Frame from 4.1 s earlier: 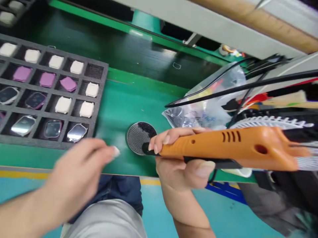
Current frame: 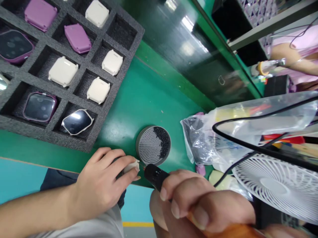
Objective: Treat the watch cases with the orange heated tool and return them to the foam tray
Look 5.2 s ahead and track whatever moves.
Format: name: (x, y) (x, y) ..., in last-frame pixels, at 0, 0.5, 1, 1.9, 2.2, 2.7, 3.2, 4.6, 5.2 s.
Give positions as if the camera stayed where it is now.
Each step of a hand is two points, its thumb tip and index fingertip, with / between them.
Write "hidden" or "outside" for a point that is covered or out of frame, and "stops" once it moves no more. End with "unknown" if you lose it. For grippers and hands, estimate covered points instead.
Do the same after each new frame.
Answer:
orange electric tool with black tip: hidden (201, 214) (209, 218) (204, 215) (265, 229) (275, 225) (270, 218) (219, 215) (284, 232)
left hand: (133, 174)/(138, 169) (133, 174)/(138, 166) (134, 172)/(138, 168) (131, 174)/(138, 168) (131, 176)/(137, 166) (127, 177)/(136, 166) (128, 176)/(138, 166) (131, 176)/(139, 167) (128, 175)/(135, 165)

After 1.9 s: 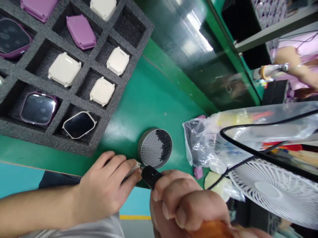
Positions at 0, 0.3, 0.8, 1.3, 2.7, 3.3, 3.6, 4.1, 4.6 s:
orange electric tool with black tip: (211, 230) outside outside outside (233, 237) outside outside outside (230, 233)
left hand: (133, 178)/(139, 171) (132, 180)/(138, 170) (128, 180)/(137, 169) (129, 179)/(140, 169) (132, 179)/(141, 170) (129, 178)/(137, 168) (126, 180)/(137, 169) (132, 176)/(140, 171) (132, 177)/(140, 170)

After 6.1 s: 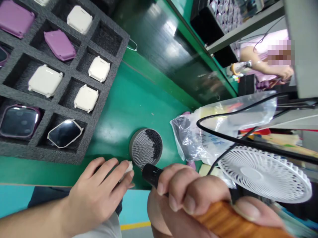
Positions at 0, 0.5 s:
orange electric tool with black tip: (224, 221) (210, 215)
right hand: outside/(246, 214) outside/(224, 207)

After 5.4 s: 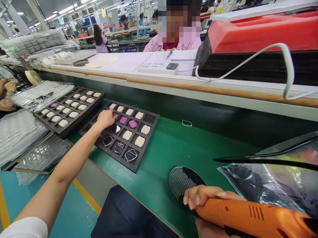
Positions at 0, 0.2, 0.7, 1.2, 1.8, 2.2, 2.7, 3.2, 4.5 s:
orange electric tool with black tip: (246, 217) (280, 233) (295, 228) (250, 219) (251, 233) (226, 223) (209, 216) (206, 212) (238, 222)
purple watch case: (116, 116) (117, 115) (164, 200) (170, 211) (175, 215) (175, 216) (175, 216) (174, 217) (178, 218)
left hand: (111, 105)/(110, 105) (116, 104)/(114, 104) (162, 202)/(174, 198) (171, 220)/(180, 215) (179, 228)/(185, 220) (178, 225)/(185, 220) (176, 223)/(184, 219) (177, 224)/(182, 218) (182, 237)/(186, 224)
right hand: outside/(224, 200) (251, 234)/(243, 201) (273, 234)/(264, 202) outside/(248, 206) outside/(235, 225) (231, 217)/(219, 235) (213, 214)/(204, 227) (212, 205)/(193, 219) (252, 226)/(250, 214)

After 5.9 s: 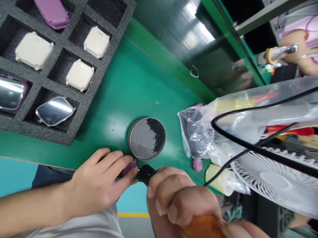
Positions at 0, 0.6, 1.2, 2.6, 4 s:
orange electric tool with black tip: (206, 228) (259, 230) (253, 228) (204, 227) (252, 226)
right hand: outside/(169, 231) (274, 237)/(265, 208) (263, 230)/(253, 205) (229, 229)/(180, 226) outside/(255, 208)

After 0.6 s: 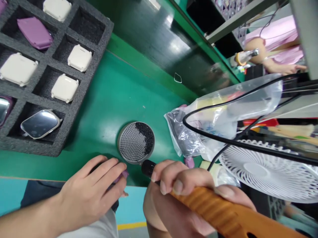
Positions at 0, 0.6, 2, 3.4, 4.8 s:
orange electric tool with black tip: (226, 216) (222, 214) (184, 221) (220, 212) (183, 213)
right hand: (239, 219)/(228, 194) (231, 215)/(219, 193) (202, 218)/(165, 223) (241, 234)/(220, 195) (195, 211)/(164, 223)

